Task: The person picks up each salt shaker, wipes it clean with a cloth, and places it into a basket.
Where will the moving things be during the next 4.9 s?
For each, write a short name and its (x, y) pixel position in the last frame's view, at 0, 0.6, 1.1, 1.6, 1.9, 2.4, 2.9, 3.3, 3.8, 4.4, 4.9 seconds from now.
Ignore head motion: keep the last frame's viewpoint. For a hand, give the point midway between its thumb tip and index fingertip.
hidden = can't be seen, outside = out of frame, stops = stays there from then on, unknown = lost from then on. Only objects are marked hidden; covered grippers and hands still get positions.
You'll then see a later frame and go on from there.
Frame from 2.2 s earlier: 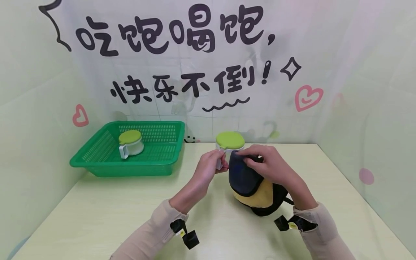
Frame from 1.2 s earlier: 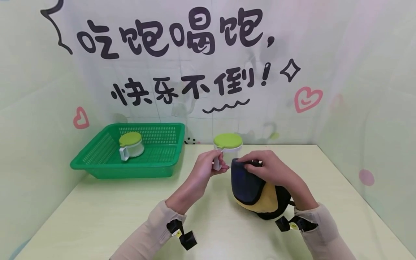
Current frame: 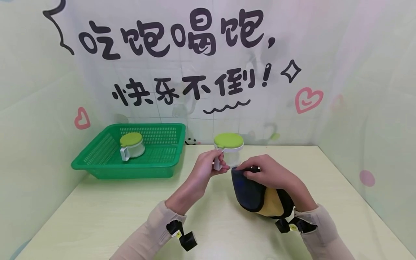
navy and yellow cloth: (261, 194) (259, 190) (260, 193) (259, 189) (261, 194) (261, 191) (260, 187) (261, 190) (262, 192) (261, 189) (260, 185)
right hand: (234, 171) (235, 165) (236, 169) (236, 163) (236, 168) (237, 165) (239, 159) (237, 165) (236, 167) (237, 165) (238, 159)

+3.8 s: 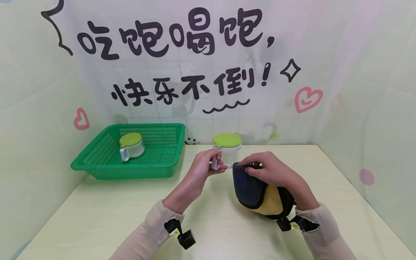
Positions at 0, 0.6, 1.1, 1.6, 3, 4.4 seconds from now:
right hand: (236, 167) (237, 164) (237, 159) (235, 167) (235, 168) (238, 162)

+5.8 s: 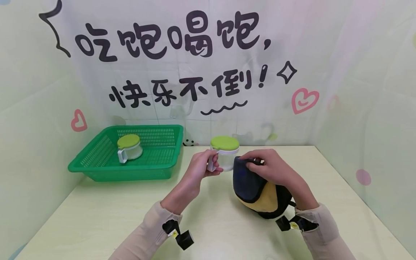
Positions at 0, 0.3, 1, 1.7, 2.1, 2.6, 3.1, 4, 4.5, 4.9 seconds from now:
right hand: (238, 162) (237, 168) (238, 159) (239, 160) (240, 159) (239, 164) (241, 159) (243, 157) (240, 164) (243, 155)

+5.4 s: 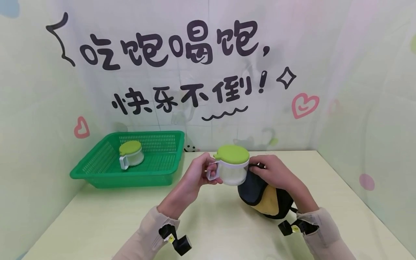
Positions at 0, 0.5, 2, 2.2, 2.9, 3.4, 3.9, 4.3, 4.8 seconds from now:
salt shaker with green lid: (232, 165) (238, 173) (230, 165) (229, 161) (228, 154) (214, 152) (165, 144) (156, 150) (158, 150)
navy and yellow cloth: (265, 193) (263, 191) (269, 189) (269, 191) (254, 198) (279, 180) (289, 176) (288, 177) (284, 177)
left hand: (205, 166) (207, 170) (200, 162) (202, 160) (208, 161) (190, 156) (151, 143) (145, 144) (148, 148)
right hand: (242, 167) (241, 164) (247, 161) (246, 161) (234, 169) (261, 152) (276, 147) stops

